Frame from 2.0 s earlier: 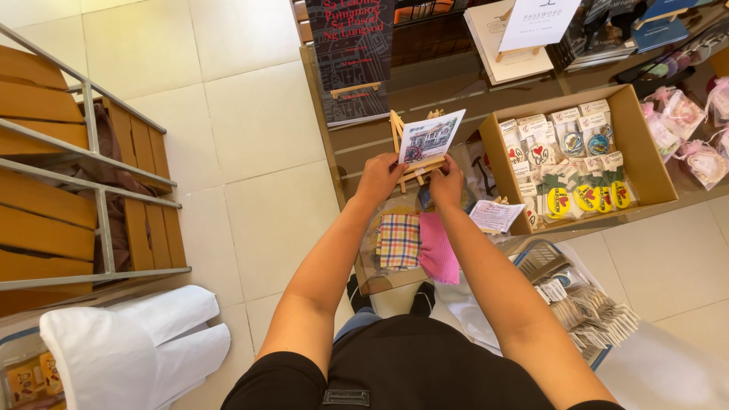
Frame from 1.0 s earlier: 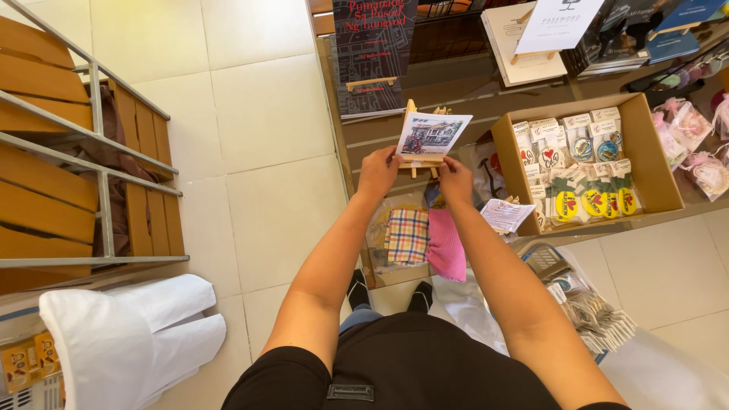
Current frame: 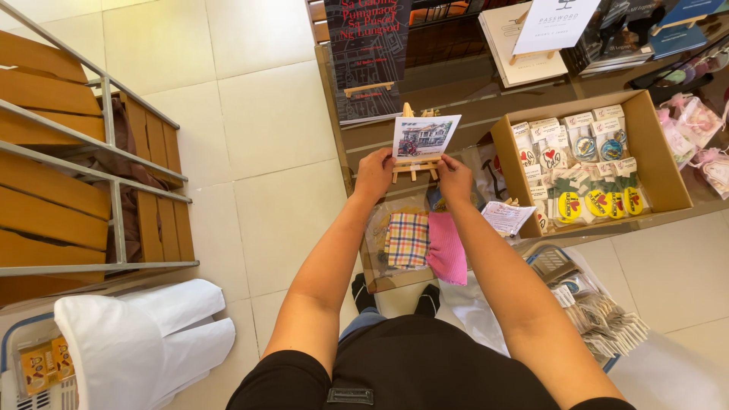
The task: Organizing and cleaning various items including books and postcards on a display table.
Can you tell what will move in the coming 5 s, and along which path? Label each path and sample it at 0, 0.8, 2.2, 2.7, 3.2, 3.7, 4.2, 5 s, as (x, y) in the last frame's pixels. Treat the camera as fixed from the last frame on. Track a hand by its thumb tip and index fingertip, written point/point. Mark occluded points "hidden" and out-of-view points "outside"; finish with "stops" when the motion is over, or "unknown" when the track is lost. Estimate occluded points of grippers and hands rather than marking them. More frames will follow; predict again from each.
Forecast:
illustrated postcard: (425, 137) (424, 133) (418, 134) (417, 136) (412, 153) (407, 187) (420, 199) (414, 207)
small wooden easel: (415, 162) (409, 161) (404, 162) (400, 165) (399, 149) (395, 153) (398, 161) (430, 219)
left hand: (392, 160)/(395, 154) (394, 153)/(393, 148) (385, 164)/(385, 152) (384, 167)/(383, 155) (380, 173)/(380, 164) (374, 172)/(376, 166) (383, 175)/(377, 160) (377, 185)/(393, 213)
right hand: (442, 162)/(443, 156) (440, 156)/(443, 147) (430, 169)/(433, 162) (429, 171)/(431, 165) (426, 178)/(427, 173) (420, 173)/(425, 165) (425, 174)/(433, 160) (439, 210)/(439, 205)

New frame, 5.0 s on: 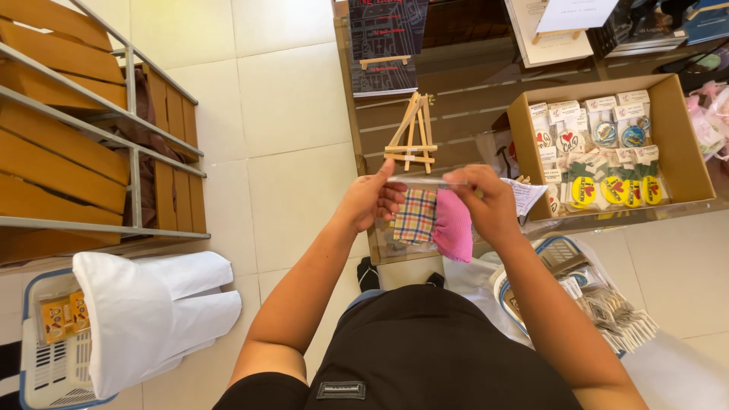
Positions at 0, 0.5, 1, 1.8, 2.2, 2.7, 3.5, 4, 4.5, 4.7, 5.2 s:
illustrated postcard: (424, 182) (431, 183) (420, 158) (445, 161) (443, 143) (417, 124) (427, 112) (419, 121) (416, 124) stops
pink cloth: (453, 225) (453, 225) (472, 203) (446, 142) (500, 132) (444, 207) (435, 211) stops
left hand: (389, 158)/(402, 188) (404, 194)/(404, 206) (401, 174)/(407, 168) (421, 173)/(431, 161) (411, 158)/(416, 153) (392, 145)/(390, 142) (392, 121)/(397, 115) (386, 129)/(392, 120) (390, 132)/(387, 121) (391, 131)/(386, 117) (383, 138)/(379, 122)
right hand: (449, 186)/(449, 180) (435, 243)/(454, 210) (467, 219)/(478, 188) (440, 170)/(446, 135) (517, 129)/(508, 103) (454, 222)/(441, 194) (441, 139)/(446, 125) (434, 139)/(435, 130) stops

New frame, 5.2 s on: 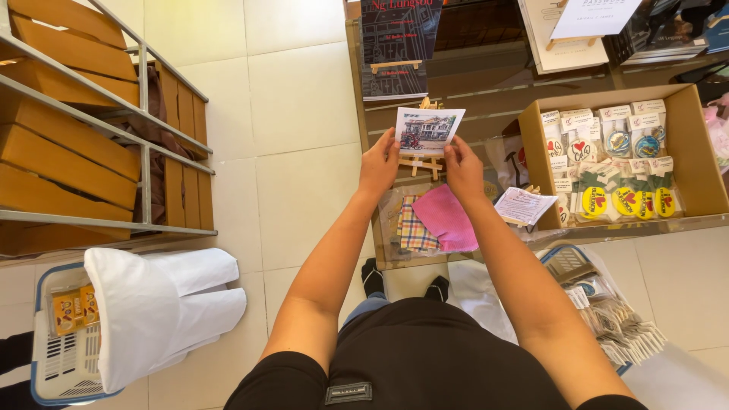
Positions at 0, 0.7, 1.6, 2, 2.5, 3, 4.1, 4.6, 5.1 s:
pink cloth: (444, 219) (444, 219) (444, 219) (444, 219) (444, 219) (444, 219) (468, 184) (453, 203) (460, 209)
small text card on mini easel: (524, 206) (524, 206) (524, 206) (524, 206) (524, 206) (530, 203) (524, 199) (519, 204) (503, 204)
left hand: (396, 146)/(392, 129) (395, 155)/(393, 138) (393, 164)/(390, 142) (391, 168)/(388, 147) (425, 190)/(421, 188) (518, 216)/(510, 188) (467, 169)/(464, 162) (459, 177)/(463, 176) (476, 221)/(470, 187)
right hand: (447, 148)/(450, 137) (438, 170)/(447, 147) (436, 174)/(444, 148) (435, 172)/(440, 146) (463, 197)/(466, 173) (544, 230)/(550, 219) (539, 207)/(551, 190) (528, 212)/(547, 180) (497, 219)/(507, 210)

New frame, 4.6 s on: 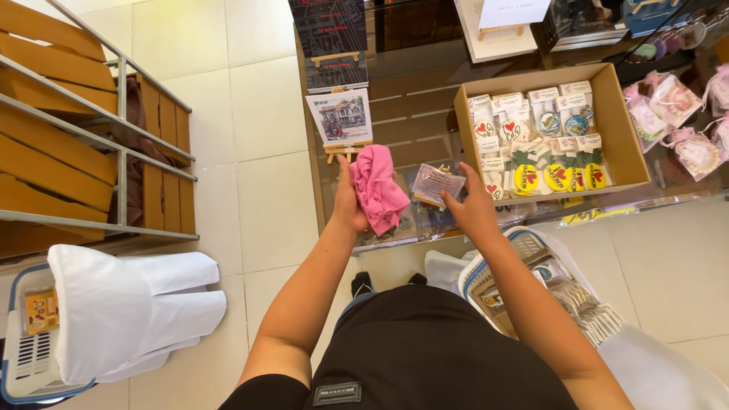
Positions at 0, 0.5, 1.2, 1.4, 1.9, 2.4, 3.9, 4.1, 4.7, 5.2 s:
pink cloth: (378, 188) (387, 194) (399, 180) (393, 187) (346, 189) (350, 185) (393, 216) stops
plaid cloth: (354, 210) (354, 210) (354, 210) (354, 210) (354, 210) (367, 202) (443, 215) stops
small text card on mini easel: (437, 186) (430, 188) (426, 175) (420, 168) (411, 165) (407, 166) (407, 159) (392, 159) (341, 178) (339, 180)
left hand: (371, 160)/(383, 161) (393, 202)/(387, 171) (394, 197)/(394, 166) (386, 206)/(386, 174) (336, 209)/(334, 179) (337, 201)/(338, 171) (390, 172)/(385, 152) (377, 175)/(371, 158) (326, 195)/(321, 180) (319, 197)/(316, 183)
right hand: (443, 192)/(461, 161) (425, 204)/(435, 195) (412, 199)/(422, 189) (413, 191)/(423, 181) (413, 186)/(438, 163) (350, 225)/(346, 210) (415, 179)/(421, 164) (402, 177)/(405, 163) (355, 190)/(355, 182) (360, 197)/(361, 173)

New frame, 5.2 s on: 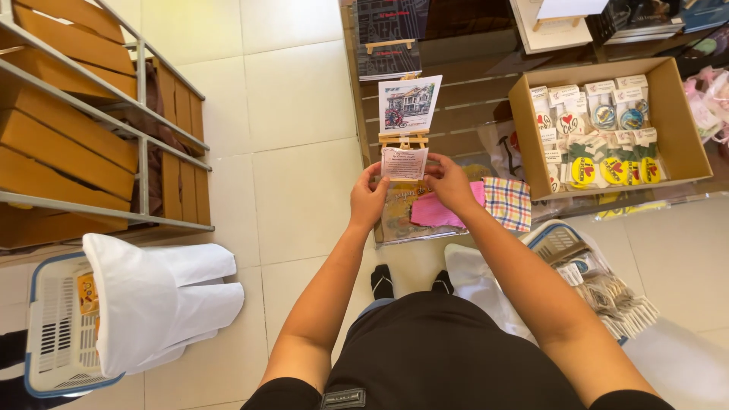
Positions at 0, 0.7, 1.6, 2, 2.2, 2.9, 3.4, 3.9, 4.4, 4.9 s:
pink cloth: (442, 207) (463, 201) (464, 142) (491, 170) (478, 163) (473, 199) (453, 207) (447, 205) (434, 201) (462, 181)
plaid cloth: (507, 204) (499, 204) (503, 187) (503, 207) (505, 215) (528, 187) (506, 172) (503, 170) (500, 167) (494, 181)
left hand: (386, 181)/(381, 166) (461, 220)/(471, 206) (471, 162)/(479, 143) (487, 182)/(506, 176) (475, 179)/(490, 169) (464, 217)/(478, 208) (475, 193)/(486, 196) (476, 182)/(485, 175) (477, 185)/(485, 171) (460, 192)/(467, 171)
right hand: (426, 181)/(427, 157) (506, 195)/(505, 182) (497, 206)/(491, 192) (504, 224)/(497, 219) (514, 232)/(509, 227) (530, 194)/(536, 186) (512, 184)/(510, 175) (511, 182)/(501, 173) (516, 189)/(505, 182) (499, 193)/(490, 189)

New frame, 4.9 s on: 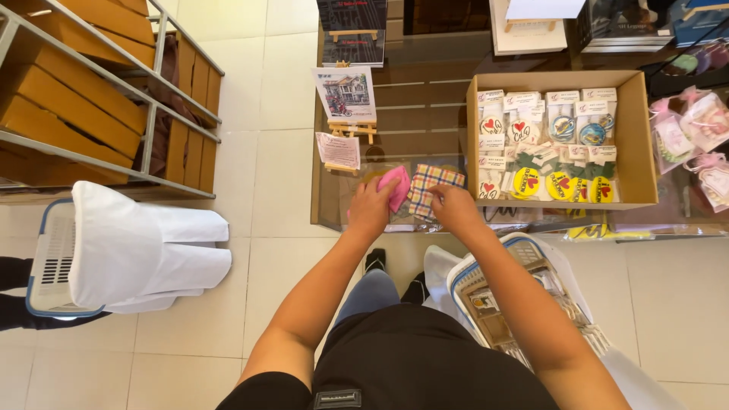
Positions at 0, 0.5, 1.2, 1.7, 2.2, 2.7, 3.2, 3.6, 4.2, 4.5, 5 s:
pink cloth: (394, 187) (417, 137) (384, 199) (399, 206) stops
plaid cloth: (434, 190) (420, 205) (422, 189) (423, 147) (418, 107) (432, 97) (426, 68) (423, 40) (426, 7) (443, 6) (442, 46)
left hand: (387, 197)/(395, 177) (410, 153)/(420, 129) (383, 213)/(395, 199) (419, 170)/(429, 149) (431, 129)/(421, 106) (438, 123)/(437, 97) (430, 87)/(430, 62) (433, 64)/(425, 38) (430, 33)/(427, 6) (445, 30)/(449, 8) (443, 69)/(449, 49)
right hand: (431, 203)/(425, 198) (428, 179)/(421, 163) (420, 202)/(422, 181) (437, 154)/(439, 136) (434, 124)/(431, 104) (438, 118)/(439, 100) (437, 82)/(431, 70) (442, 53)/(428, 40) (445, 26)/(439, 7) (459, 32)/(454, 11) (457, 62)/(448, 49)

